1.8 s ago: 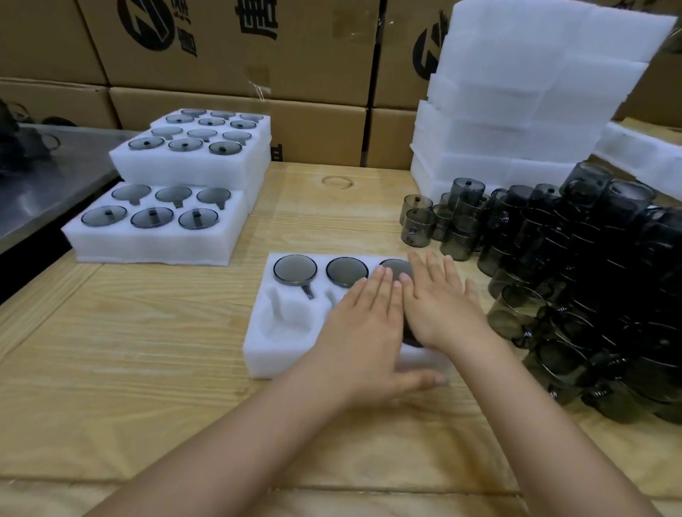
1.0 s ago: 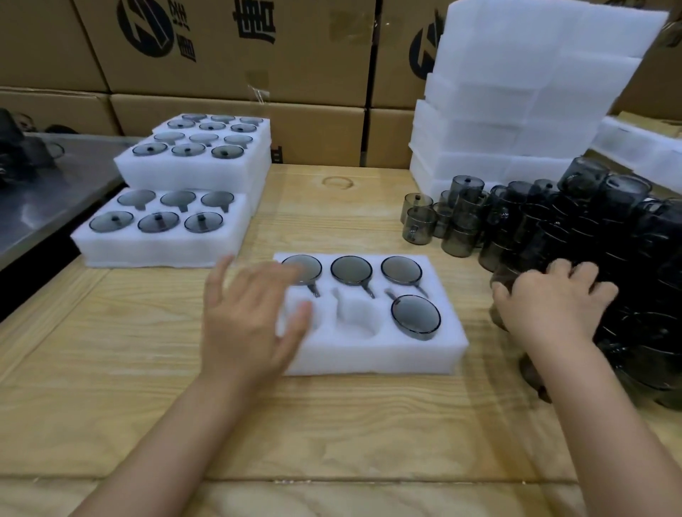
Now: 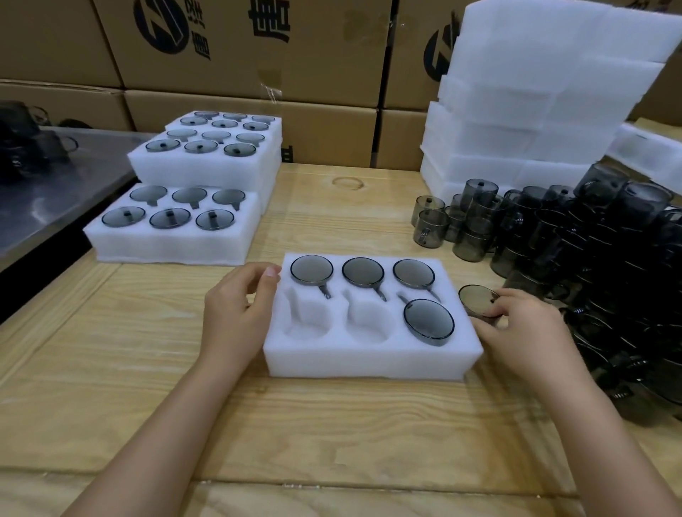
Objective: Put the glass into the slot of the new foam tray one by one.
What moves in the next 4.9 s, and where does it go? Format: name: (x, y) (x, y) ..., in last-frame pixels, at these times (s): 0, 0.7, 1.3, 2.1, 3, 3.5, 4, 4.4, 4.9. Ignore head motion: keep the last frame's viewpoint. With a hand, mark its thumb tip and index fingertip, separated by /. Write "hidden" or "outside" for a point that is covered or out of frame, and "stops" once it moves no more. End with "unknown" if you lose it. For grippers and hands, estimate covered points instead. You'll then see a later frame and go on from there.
white foam tray: (370, 317) (351, 319) (354, 320) (367, 320) (368, 318) (369, 317) (369, 317) (355, 327) (373, 315)
smoky glass cup: (477, 304) (371, 310) (362, 308) hidden (367, 321) stops
smoky glass cup: (569, 370) (569, 370) (569, 370) (569, 370) (535, 366) (513, 360) (518, 372) (311, 295) (281, 307)
left hand: (269, 272)/(283, 275) (291, 284)/(286, 262) (290, 286)/(284, 260) (289, 285)/(289, 264) (286, 286)/(289, 266) (285, 285)/(289, 267) (285, 286)/(289, 267) (282, 284)/(289, 267) (281, 275)/(290, 266)
right hand: (464, 316)/(486, 325) (385, 332)/(347, 278) (353, 326)/(332, 292) (290, 290)/(304, 252) (544, 409)/(561, 388) (502, 380)/(516, 382) (497, 384)/(524, 343) (309, 305)/(324, 243) (276, 320)/(303, 305)

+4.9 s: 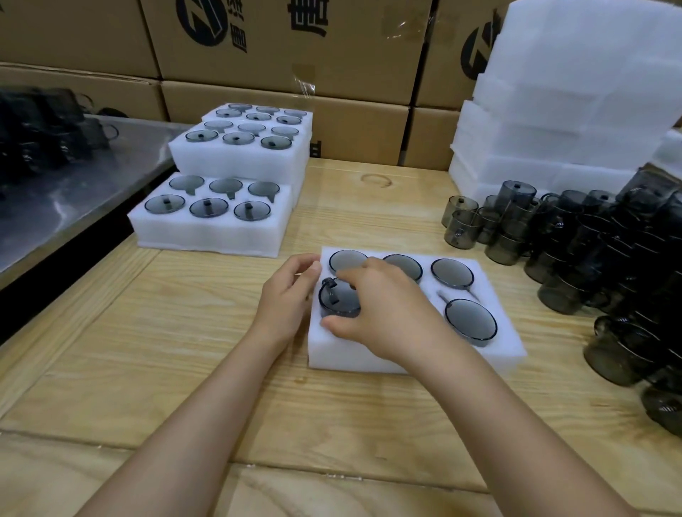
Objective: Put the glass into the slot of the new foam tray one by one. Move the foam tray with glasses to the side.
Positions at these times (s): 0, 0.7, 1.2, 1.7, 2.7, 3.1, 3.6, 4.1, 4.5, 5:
white foam tray: (410, 312) (409, 317) (403, 314) (400, 311) (388, 287) (385, 288) (256, 175) (213, 188) (206, 184) (203, 184)
smoky glass cup: (410, 318) (410, 318) (410, 318) (403, 301) (199, 170) stops
smoky glass cup: (339, 298) (229, 216) (158, 163) stops
left hand: (321, 268)/(327, 260) (301, 258)/(318, 258) (394, 304)/(394, 270) (449, 356)/(419, 309) (424, 316)/(417, 284) (323, 252)/(334, 274) (172, 174)/(186, 162) (126, 162)/(135, 165) (123, 158)/(127, 160) (386, 257)/(378, 236)
right hand: (319, 312)/(346, 299) (292, 269)/(303, 242) (432, 280)/(445, 253) (476, 274)/(468, 249) (460, 272)/(454, 252) (455, 278)/(443, 267) (335, 196)/(329, 159) (261, 219)/(294, 182) (252, 210)/(286, 172) (390, 274)/(376, 275)

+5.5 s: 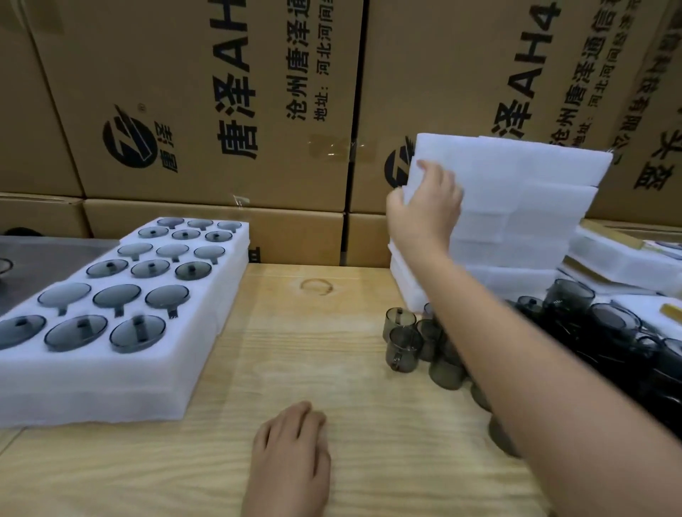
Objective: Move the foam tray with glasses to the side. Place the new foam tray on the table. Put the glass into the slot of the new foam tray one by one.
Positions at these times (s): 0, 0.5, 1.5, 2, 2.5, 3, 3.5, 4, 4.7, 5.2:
white foam tray: (469, 158) (470, 161) (342, 378) (347, 456) (352, 465) (352, 466) (351, 469) (349, 469) (350, 473) (353, 476)
smoky glass cup: (537, 392) (537, 392) (537, 392) (537, 392) (533, 390) (517, 407) (462, 450) (430, 483) (430, 499) (430, 512)
smoky glass cup: (514, 433) (514, 433) (514, 433) (514, 433) (514, 433) (514, 433) (514, 433) (514, 433) (514, 433) (496, 410)
left hand: (327, 450)/(330, 439) (329, 418)/(325, 433) (140, 445)/(176, 414) (262, 506)/(272, 445) (264, 497)/(273, 439) (265, 495)/(278, 444) (265, 495)/(278, 447) (265, 496)/(280, 445) (266, 497)/(281, 449) (253, 481)/(274, 446)
right hand: (404, 188)/(420, 157) (439, 182)/(459, 143) (430, 510)/(438, 481) outside (526, 401)/(553, 378) (508, 415)/(519, 411) (470, 473)/(480, 488) (430, 496)/(417, 482) (370, 435)/(375, 391) (484, 413)/(496, 392)

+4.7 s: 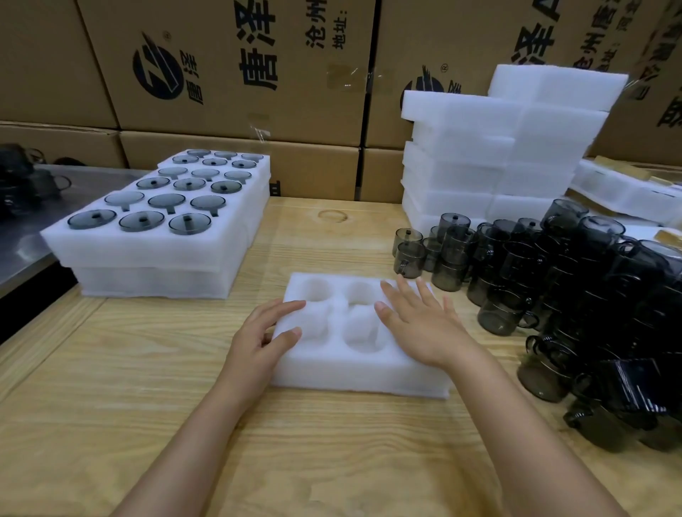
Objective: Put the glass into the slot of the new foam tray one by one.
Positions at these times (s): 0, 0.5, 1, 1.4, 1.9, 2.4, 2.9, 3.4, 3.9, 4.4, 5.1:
smoky glass cup: (501, 313) (486, 296) (474, 315) (424, 279) (356, 325) (356, 336) (361, 330) (366, 323) stops
smoky glass cup: (456, 252) (456, 252) (456, 252) (456, 252) (456, 252) (456, 252) (456, 252) (456, 252) (453, 245) (416, 238) (320, 326)
left hand: (298, 331)/(308, 304) (288, 320)/(303, 302) (290, 321)/(301, 300) (292, 322)/(300, 300) (293, 327)/(300, 300) (294, 328)/(302, 301) (294, 328)/(303, 301) (282, 319)/(296, 305) (281, 313)/(285, 289) (279, 314)/(274, 288) (336, 357)/(324, 294)
right hand: (378, 303)/(383, 280) (473, 290)/(485, 280) (462, 313)/(489, 311) (423, 280)/(446, 287) (355, 323)/(380, 328) (328, 266)/(352, 240) (312, 307)/(328, 279) (376, 260)/(367, 255) (453, 251)/(456, 240) (408, 243)/(422, 252) (299, 349)/(312, 302)

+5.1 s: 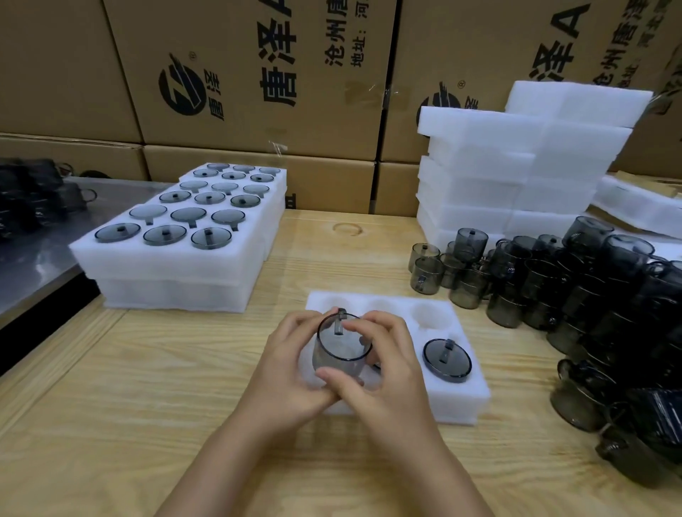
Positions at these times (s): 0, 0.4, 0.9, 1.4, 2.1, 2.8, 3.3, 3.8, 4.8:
smoky glass cup: (342, 346) (325, 337) (334, 341) (330, 343) (336, 346) (318, 357) (339, 350) (340, 352) (336, 345)
smoky glass cup: (655, 419) (655, 419) (655, 419) (655, 419) (655, 419) (655, 419) (655, 419) (655, 419) outside
left hand: (357, 379)/(345, 313) (337, 369)/(326, 311) (347, 361)/(342, 308) (333, 360)/(334, 339) (347, 362)/(337, 320) (345, 381)/(315, 299) (315, 300)/(299, 296) (318, 305)/(305, 284) (337, 354)/(315, 302)
right hand: (320, 370)/(334, 322) (334, 351)/(325, 339) (353, 356)/(347, 355) (343, 358)/(330, 334) (355, 343)/(351, 334) (303, 314)/(315, 286) (351, 299)/(365, 284) (357, 296)/(363, 293) (629, 417)/(670, 384)

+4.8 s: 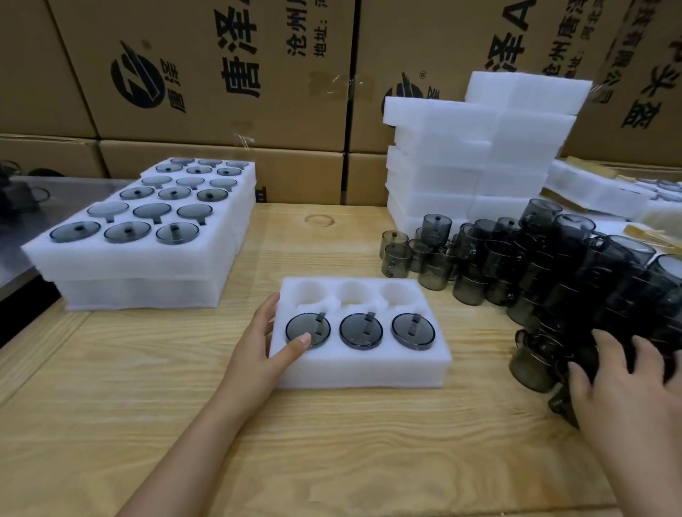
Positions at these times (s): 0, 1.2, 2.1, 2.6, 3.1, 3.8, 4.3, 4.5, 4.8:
smoky glass cup: (618, 368) (426, 283) (402, 283) (392, 306) (389, 292) stops
smoky glass cup: (396, 260) (396, 260) (396, 260) (396, 260) (396, 260) (389, 266) (359, 269) (354, 281) (353, 286)
left hand: (310, 339)/(287, 290) (300, 322)/(280, 280) stops
right hand: (573, 375)/(607, 343) (424, 294)/(431, 283) (395, 297)/(398, 263) (371, 280)/(371, 266) (411, 252)/(405, 256) (387, 271)/(397, 271) (359, 268)/(377, 271) (354, 278)/(369, 280) (349, 292)/(360, 287)

